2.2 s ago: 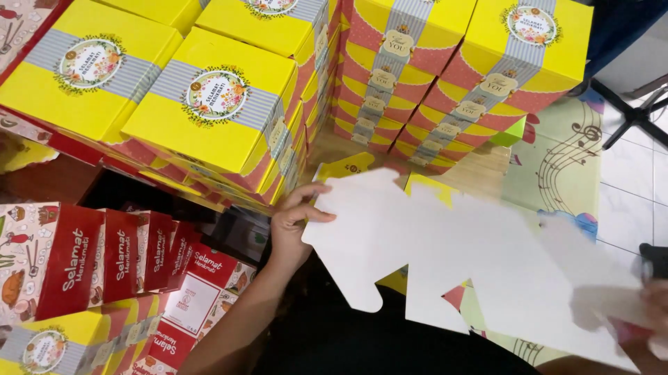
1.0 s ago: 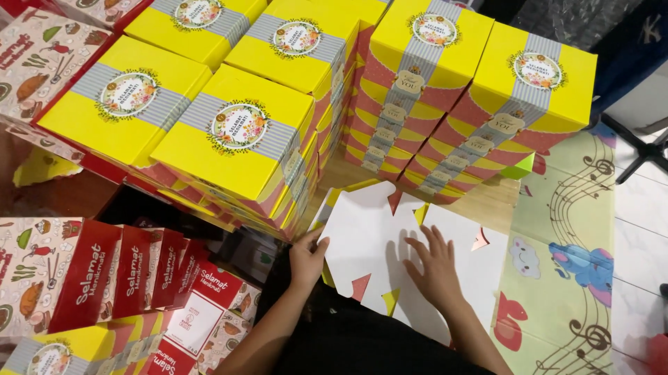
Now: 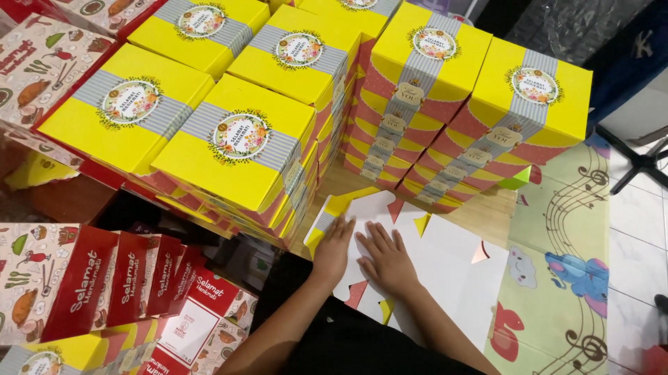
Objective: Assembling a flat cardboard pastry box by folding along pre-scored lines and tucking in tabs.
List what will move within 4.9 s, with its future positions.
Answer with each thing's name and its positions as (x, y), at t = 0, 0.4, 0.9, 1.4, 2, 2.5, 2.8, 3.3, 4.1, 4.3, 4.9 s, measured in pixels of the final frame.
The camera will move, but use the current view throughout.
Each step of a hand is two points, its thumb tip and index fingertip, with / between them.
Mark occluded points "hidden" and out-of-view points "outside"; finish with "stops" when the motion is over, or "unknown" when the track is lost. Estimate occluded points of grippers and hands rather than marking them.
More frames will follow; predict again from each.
left hand: (346, 237)/(353, 216) (367, 224)/(357, 198) (369, 248)/(350, 212) (353, 297)/(335, 252) (330, 294)/(343, 275) (328, 297)/(344, 272) (337, 291)/(344, 275) (355, 263)/(360, 232) (378, 224)/(381, 198) (381, 223)/(382, 195) (361, 230)/(364, 218)
right hand: (360, 256)/(358, 233) (361, 256)/(359, 234) (360, 256)/(358, 233) (359, 258)/(360, 233) (361, 259)/(360, 235) (361, 258)/(361, 234) (362, 258)/(362, 233) (380, 244)/(369, 227) (384, 249)/(385, 220) (380, 249)/(376, 224) (382, 263)/(378, 238)

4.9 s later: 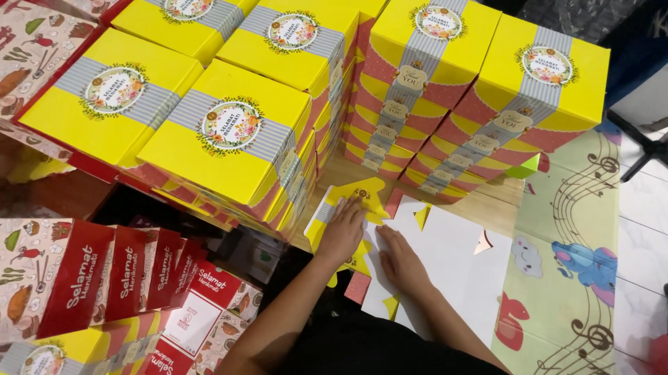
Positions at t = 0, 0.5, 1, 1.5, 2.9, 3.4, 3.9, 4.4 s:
flat white and yellow pastry box blank: (423, 258) (423, 261) (422, 262) (412, 260) stops
left hand: (361, 223)/(365, 211) (373, 243)/(367, 217) (379, 247)/(373, 220) (367, 237)/(362, 210) (402, 228)/(387, 199) (409, 232)/(404, 220) (402, 265)/(391, 227) (403, 262)/(396, 226)
right hand: (382, 256)/(378, 231) (384, 256)/(381, 239) (482, 234)/(492, 220) (477, 245)/(486, 240) (442, 270)/(455, 252) (441, 271)/(454, 251) (440, 251)/(456, 224) (451, 232)/(459, 214)

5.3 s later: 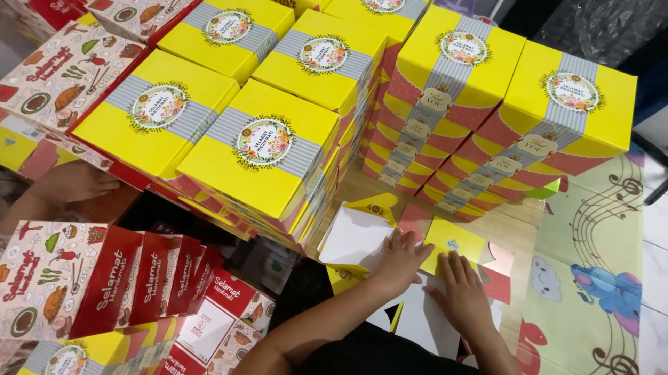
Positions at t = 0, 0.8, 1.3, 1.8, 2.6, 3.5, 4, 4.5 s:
flat white and yellow pastry box blank: (426, 277) (423, 278) (424, 276) (428, 269) (413, 259) (417, 254) (416, 254) (410, 254)
left hand: (418, 277)/(429, 245) (427, 280)/(446, 250) (356, 278)/(375, 245) (370, 283)/(372, 279) (377, 306)/(389, 278) (374, 305)/(382, 295) (395, 326)/(387, 294) (395, 317)/(402, 284)
right hand: (429, 289)/(444, 256) (434, 288)/(448, 255) (510, 294)/(516, 283) (525, 280)/(532, 278) (420, 345)/(424, 286) (436, 340)/(431, 312) (453, 333)/(449, 311) (454, 288)/(456, 284)

